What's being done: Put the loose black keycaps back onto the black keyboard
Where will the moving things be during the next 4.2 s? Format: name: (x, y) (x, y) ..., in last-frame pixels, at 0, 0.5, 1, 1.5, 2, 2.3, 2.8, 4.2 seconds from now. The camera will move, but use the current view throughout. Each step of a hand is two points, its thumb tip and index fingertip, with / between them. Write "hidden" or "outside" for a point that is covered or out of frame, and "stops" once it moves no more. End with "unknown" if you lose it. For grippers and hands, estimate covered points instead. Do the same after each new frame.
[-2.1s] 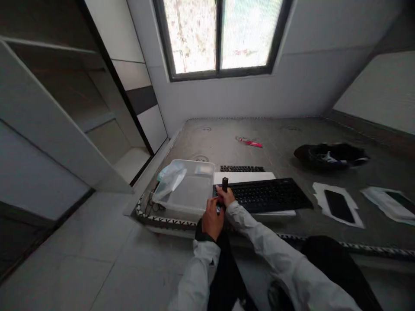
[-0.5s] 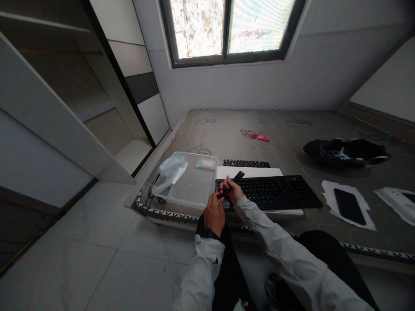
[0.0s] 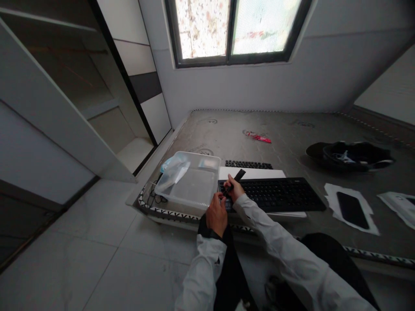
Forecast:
right hand: (228, 173)/(231, 186) (227, 178)/(230, 186) (229, 177)/(230, 186) (224, 176)/(228, 186) (228, 179)/(231, 190) (225, 181)/(227, 194) (230, 177)/(233, 188) (228, 185)/(231, 196)

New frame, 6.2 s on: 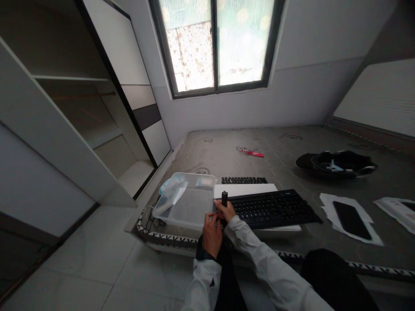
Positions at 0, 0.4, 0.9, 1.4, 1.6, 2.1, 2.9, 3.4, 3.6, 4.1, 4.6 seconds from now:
black keycap puller tool: (224, 201) (224, 202) (225, 201) (227, 199) (226, 200) (228, 199) (233, 202) (230, 202) (227, 201) (225, 210) (228, 218)

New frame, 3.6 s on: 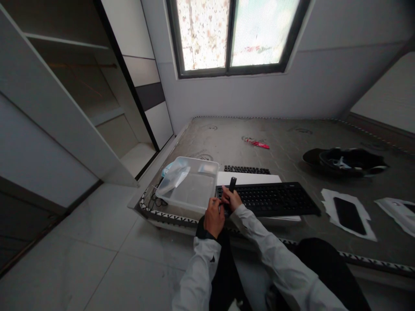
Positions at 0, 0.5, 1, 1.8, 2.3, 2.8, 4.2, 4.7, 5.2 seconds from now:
black keyboard: (267, 200) (267, 200) (267, 200) (262, 199) (267, 199) (271, 198) (275, 196) stops
black keycap puller tool: (231, 187) (229, 196) (231, 203) (300, 201) (285, 218) (285, 214) (265, 209) (264, 210) (262, 212)
left hand: (221, 206)/(225, 204) (220, 207)/(225, 202) (220, 204)/(225, 203) (218, 202)/(221, 199) (221, 203)/(219, 196) (218, 200)/(218, 198) (247, 214)/(246, 207) stops
right hand: (223, 186)/(228, 197) (220, 193)/(224, 203) (219, 200)/(226, 208) (286, 189)/(285, 202) (277, 206)/(280, 217) (277, 203)/(279, 213) (255, 211)/(249, 211) (254, 209)/(250, 216) (253, 212)/(250, 219)

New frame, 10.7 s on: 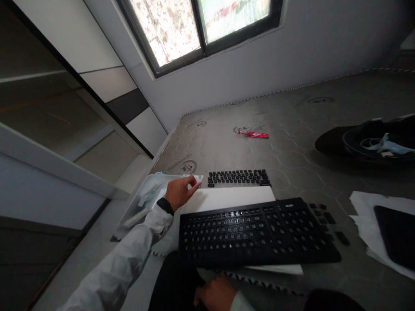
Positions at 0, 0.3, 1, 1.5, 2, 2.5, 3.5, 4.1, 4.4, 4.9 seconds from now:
black keycap puller tool: hidden outside (221, 271) (206, 238) (201, 237) (194, 233) (188, 237) (192, 253) stops
left hand: (198, 185)/(193, 187) (174, 252)/(175, 252) (188, 270)/(189, 252) (189, 268)/(189, 254) (188, 269)/(189, 254) (189, 267)/(188, 254) (187, 267)/(187, 256) (188, 261)/(189, 253) stops
right hand: outside/(195, 310) outside (204, 260)/(211, 280) (197, 225)/(198, 244) (189, 228)/(196, 241) (181, 230)/(191, 241) (175, 234)/(186, 242) (177, 245)/(187, 256) unknown

